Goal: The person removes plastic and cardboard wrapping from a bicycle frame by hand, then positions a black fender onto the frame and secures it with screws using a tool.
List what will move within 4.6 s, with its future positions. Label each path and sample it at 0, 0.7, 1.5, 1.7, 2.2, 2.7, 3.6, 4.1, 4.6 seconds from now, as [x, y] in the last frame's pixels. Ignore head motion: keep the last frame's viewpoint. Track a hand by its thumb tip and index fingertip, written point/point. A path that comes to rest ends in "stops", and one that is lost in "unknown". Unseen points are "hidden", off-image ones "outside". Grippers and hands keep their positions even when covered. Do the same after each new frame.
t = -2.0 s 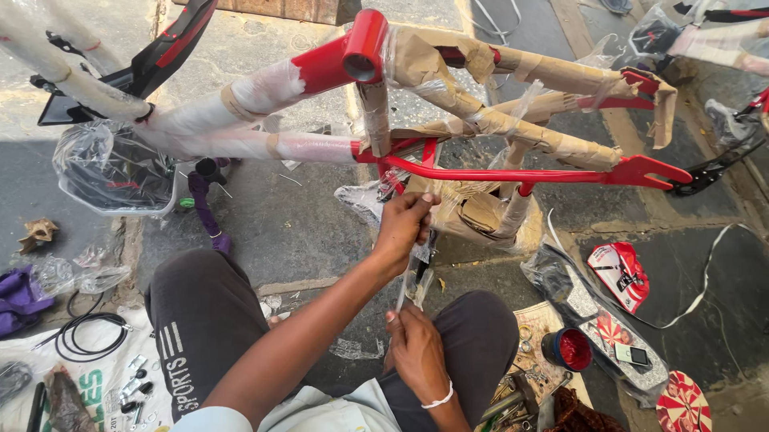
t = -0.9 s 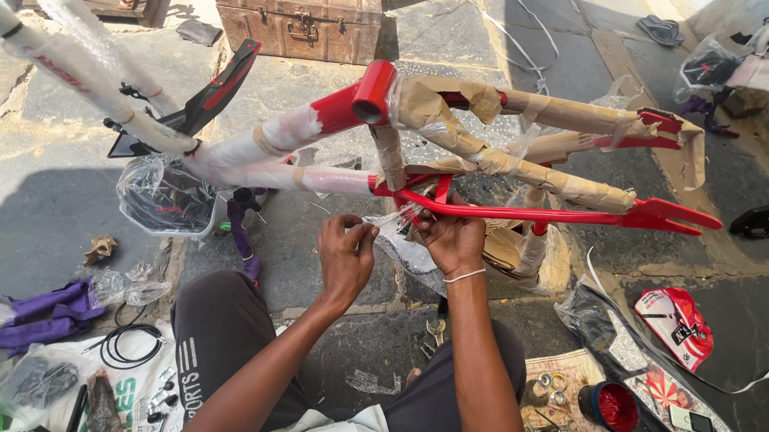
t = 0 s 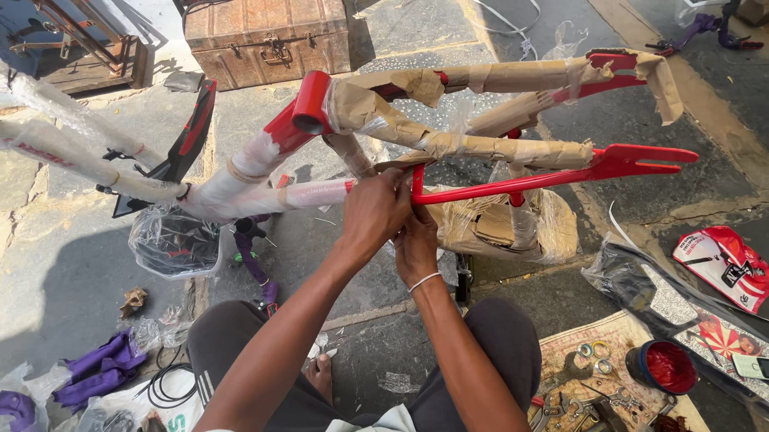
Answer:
clear plastic wrap strip: hidden [390, 192] [420, 186] [440, 194] [409, 172] [390, 172] [398, 183] [399, 169] [386, 169]
left hand: [404, 182]/[400, 180] [383, 185]/[377, 204] [342, 222]/[349, 221] [368, 201]/[373, 195] [380, 151]/[390, 148] [379, 197]/[380, 196] [340, 235]/[335, 223] [337, 166]/[346, 157] [345, 156]/[360, 152]
right hand: [403, 206]/[399, 198] [402, 209]/[402, 186] [392, 80]/[400, 87] [387, 100]/[396, 101] [390, 108]/[397, 102] [371, 152]/[373, 133] [398, 194]/[392, 196] [413, 110]/[419, 114] [419, 118]/[430, 101]

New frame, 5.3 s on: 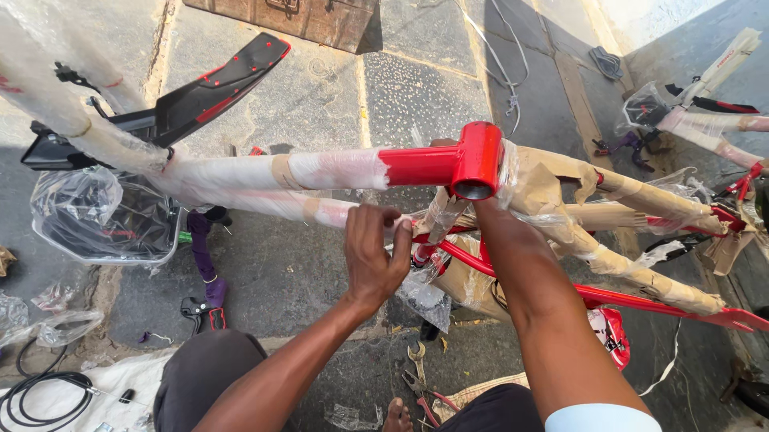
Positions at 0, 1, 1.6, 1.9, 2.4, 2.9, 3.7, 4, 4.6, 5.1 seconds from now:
clear plastic wrap strip: [430, 221] [466, 81] [535, 100] hidden hidden hidden [464, 313] [449, 277] [443, 283] [439, 216]
left hand: [405, 222]/[397, 217] [404, 244]/[402, 241] [481, 263]/[495, 226] [462, 237]/[472, 207] [461, 225]/[468, 208] [459, 231]/[472, 205] [463, 290]/[475, 271] [435, 255]/[437, 259] [417, 216]/[419, 220] [423, 170]/[418, 173]
right hand: [426, 134]/[438, 154] [456, 91]/[452, 119] [504, 136]/[490, 154] [498, 150]/[488, 160] [505, 285]/[501, 281] [463, 250]/[466, 239] [470, 328]/[468, 322] [493, 325]/[481, 313] [475, 345]/[475, 330] [464, 209]/[454, 198]

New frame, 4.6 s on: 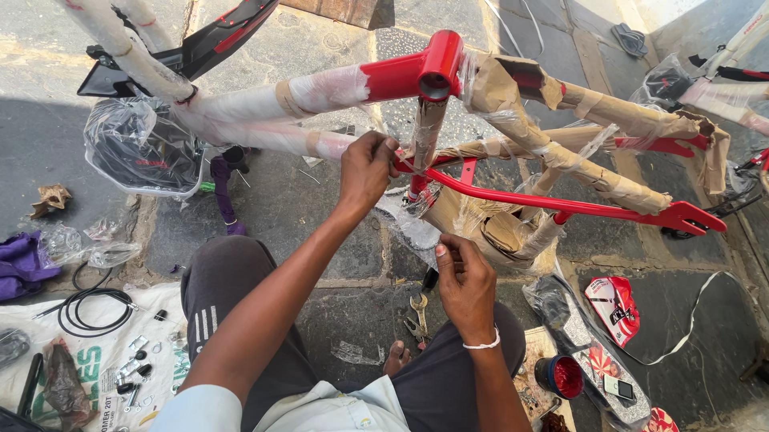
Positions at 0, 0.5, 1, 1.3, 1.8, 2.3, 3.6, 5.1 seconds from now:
clear plastic wrap strip: [415, 198] [419, 151] [413, 156] [418, 184] [427, 159] [417, 151] [415, 168] [416, 171]
left hand: [392, 141]/[396, 148] [407, 114]/[403, 117] [372, 119]/[371, 117] [400, 182]/[403, 186] [383, 151]/[386, 143] [416, 125]/[406, 126] [406, 169]/[410, 167] [412, 175]/[415, 175]
right hand: [439, 245]/[443, 238] [435, 134]/[427, 125] [448, 171]/[446, 158] [432, 178]/[435, 183] [454, 173]/[452, 171] [450, 110]/[453, 116] [428, 166]/[430, 165] [417, 181]/[410, 174]

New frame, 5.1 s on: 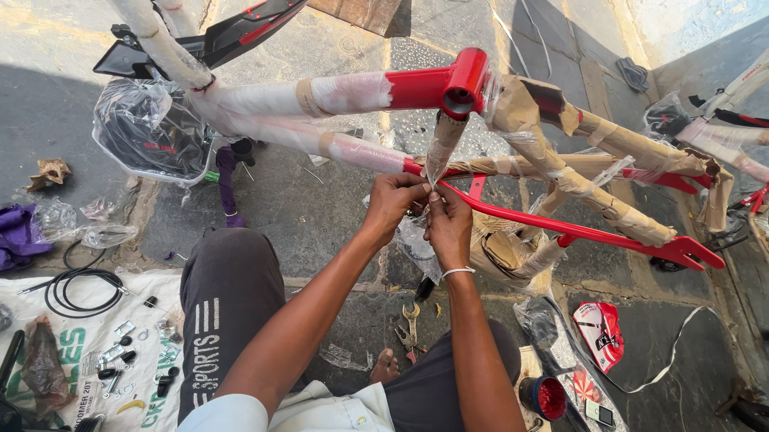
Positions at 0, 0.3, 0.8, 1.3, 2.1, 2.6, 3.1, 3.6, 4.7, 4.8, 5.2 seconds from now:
clear plastic wrap strip: [433, 184] [434, 186] [433, 195] [441, 196] [437, 202] [438, 200] [431, 201] [422, 176] [421, 181] [418, 179] [415, 186]
left hand: [428, 187]/[431, 188] [430, 190]/[426, 188] [424, 185]/[417, 185] [408, 185]/[411, 173] [421, 172]/[423, 164] [420, 146]/[420, 157] [404, 152]/[403, 160] [402, 188]/[400, 172] [419, 187]/[419, 188] [417, 187]/[416, 185] [406, 188]/[412, 171]
right hand: [433, 194]/[426, 186] [434, 207]/[426, 190] [438, 222]/[446, 199] [454, 228]/[460, 211] [436, 238]/[439, 222] [435, 255]/[438, 240] [445, 240]/[447, 228] [423, 170]/[421, 175] [426, 195]/[419, 179] [424, 197]/[415, 176] [423, 202]/[415, 179]

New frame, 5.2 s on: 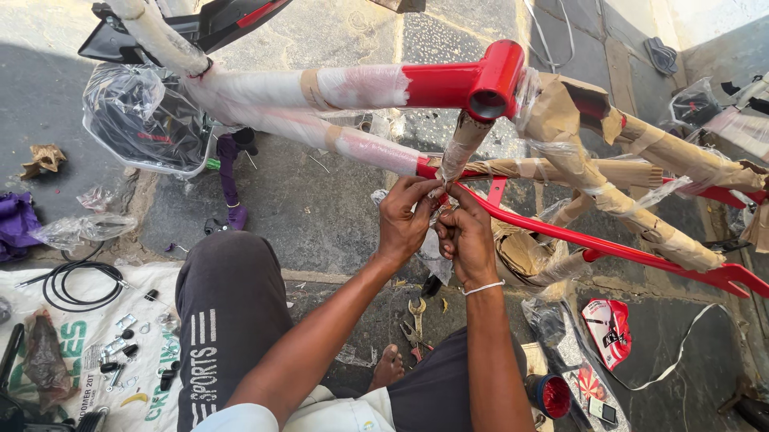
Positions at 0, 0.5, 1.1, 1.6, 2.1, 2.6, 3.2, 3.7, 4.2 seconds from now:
clear plastic wrap strip: [442, 192] [455, 183] [469, 181] [461, 184] [452, 185] [455, 187] [466, 187] [458, 197] [456, 177]
left hand: [432, 194]/[440, 177] [441, 205]/[462, 185] [442, 185]/[467, 178] [449, 182]/[468, 173] [450, 178]/[461, 166] [459, 195]/[454, 189] [452, 199]/[466, 187] [444, 196]/[469, 183] [397, 184]/[396, 167]
right hand: [449, 210]/[441, 183] [451, 196]/[453, 187] [489, 187]/[495, 174] [459, 201]/[474, 184] [448, 206]/[450, 189] [453, 202]/[457, 187] [469, 192]/[454, 197] [463, 213]/[476, 196] [408, 323]/[407, 311]

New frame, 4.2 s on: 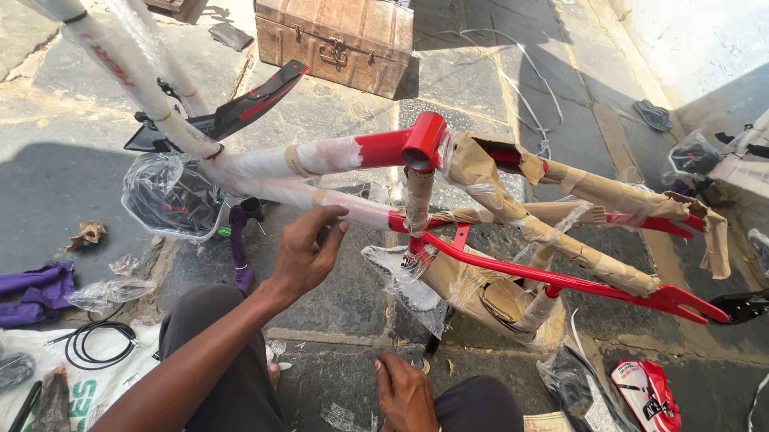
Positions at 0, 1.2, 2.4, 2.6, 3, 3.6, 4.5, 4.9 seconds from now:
red bicycle frame, partly wrapped: [418, 198] [427, 207] [280, 177] stops
black fender with red trim: hidden hidden outside outside outside outside [371, 347] [401, 375]
left hand: [344, 227]/[343, 213] [317, 187]/[341, 185] outside outside outside outside [229, 309]/[239, 297] [275, 348]/[285, 325]
right hand: [378, 368]/[379, 357] [549, 233]/[580, 220] [396, 357]/[409, 347] [385, 354]/[400, 342] [382, 347]/[398, 334] [370, 339]/[379, 327] [485, 354]/[482, 345] [503, 386]/[498, 372]

